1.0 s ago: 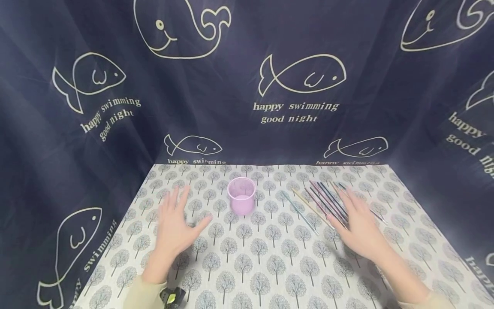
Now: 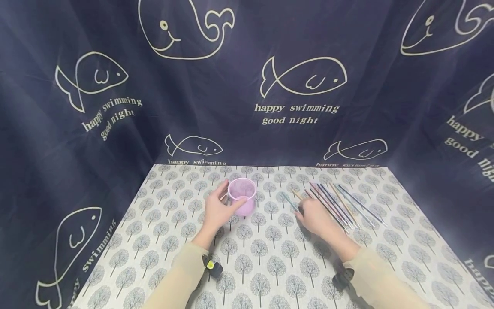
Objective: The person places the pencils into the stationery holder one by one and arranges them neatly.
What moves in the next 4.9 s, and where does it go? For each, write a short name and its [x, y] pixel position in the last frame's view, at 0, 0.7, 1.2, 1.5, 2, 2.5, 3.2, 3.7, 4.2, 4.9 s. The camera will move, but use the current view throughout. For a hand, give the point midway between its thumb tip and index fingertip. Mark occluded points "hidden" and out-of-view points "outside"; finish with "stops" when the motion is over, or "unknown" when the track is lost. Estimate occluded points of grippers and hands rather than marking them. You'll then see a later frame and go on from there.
teal pencil: [297, 210] [303, 198] [277, 159] [260, 152] [237, 169] [233, 179] stops
yellow pencil: [300, 199] [300, 199] [300, 199] [300, 199] [300, 199] [300, 199] [300, 199] [300, 199] [300, 199] [308, 207]
right hand: [303, 211] [304, 191] [284, 163] [265, 157] [242, 171] [240, 184] [240, 187] [265, 170] [301, 175] [310, 207]

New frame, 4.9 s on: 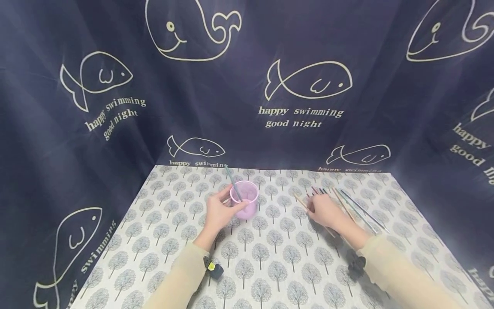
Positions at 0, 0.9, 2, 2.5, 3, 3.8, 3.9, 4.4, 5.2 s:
yellow pencil: [313, 213] [289, 171] [245, 176] [241, 179] stops
right hand: [313, 211] [294, 171] [247, 175] [244, 183] [242, 185] [246, 181] [250, 179] [286, 175] [325, 212]

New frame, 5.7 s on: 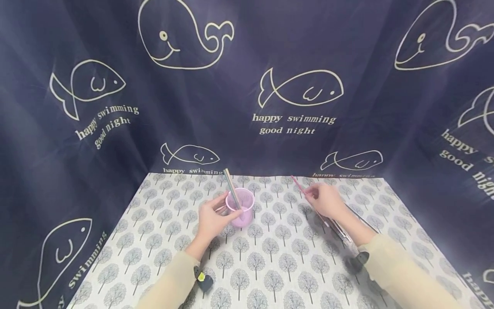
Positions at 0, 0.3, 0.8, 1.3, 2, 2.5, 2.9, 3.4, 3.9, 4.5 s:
red pencil: [309, 197] [283, 177] [253, 167] [241, 182] [237, 187] stops
black pencil: [325, 220] [325, 220] [325, 220] [325, 220] [325, 220] [325, 220] [324, 219] [323, 217] [322, 216] [317, 213]
right hand: [311, 195] [287, 175] [258, 166] [246, 181] [242, 188] [244, 186] [263, 175] [306, 180] [322, 209] [319, 206]

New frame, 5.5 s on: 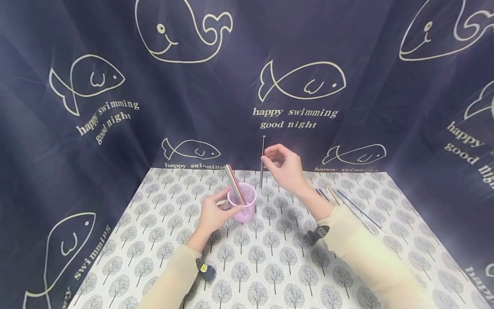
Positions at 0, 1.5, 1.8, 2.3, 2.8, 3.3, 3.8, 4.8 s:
black pencil: [262, 162] [240, 183] stops
magenta pencil: [328, 210] [328, 210] [328, 210] [326, 208] [324, 206] [322, 204] [322, 205] [275, 172]
right hand: [268, 156] [244, 179] [248, 177] [286, 170] [317, 182] [326, 201] [326, 204] [278, 169]

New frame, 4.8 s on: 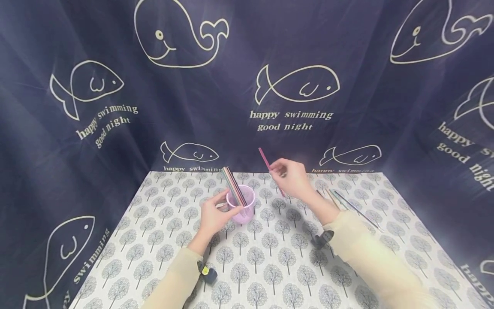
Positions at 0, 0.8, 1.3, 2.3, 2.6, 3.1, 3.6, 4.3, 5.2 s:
magenta pencil: [272, 173] [243, 175] [243, 178] [238, 184] stops
dark blue pencil: [330, 210] [330, 210] [330, 210] [330, 210] [330, 210] [330, 210] [327, 206] [326, 201] [274, 161]
right hand: [275, 170] [247, 174] [247, 179] [270, 177] [307, 172] [331, 189] [333, 207] [332, 201] [279, 163]

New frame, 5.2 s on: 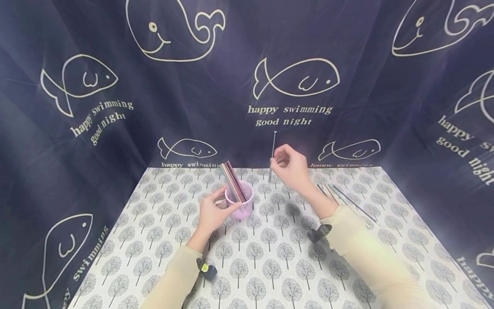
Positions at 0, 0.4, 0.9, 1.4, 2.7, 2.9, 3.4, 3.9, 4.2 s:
dark blue pencil: [272, 157] [250, 168] [238, 177] stops
right hand: [278, 160] [256, 169] [243, 180] [240, 185] [282, 168] [297, 167] [326, 174] [333, 190] [334, 200]

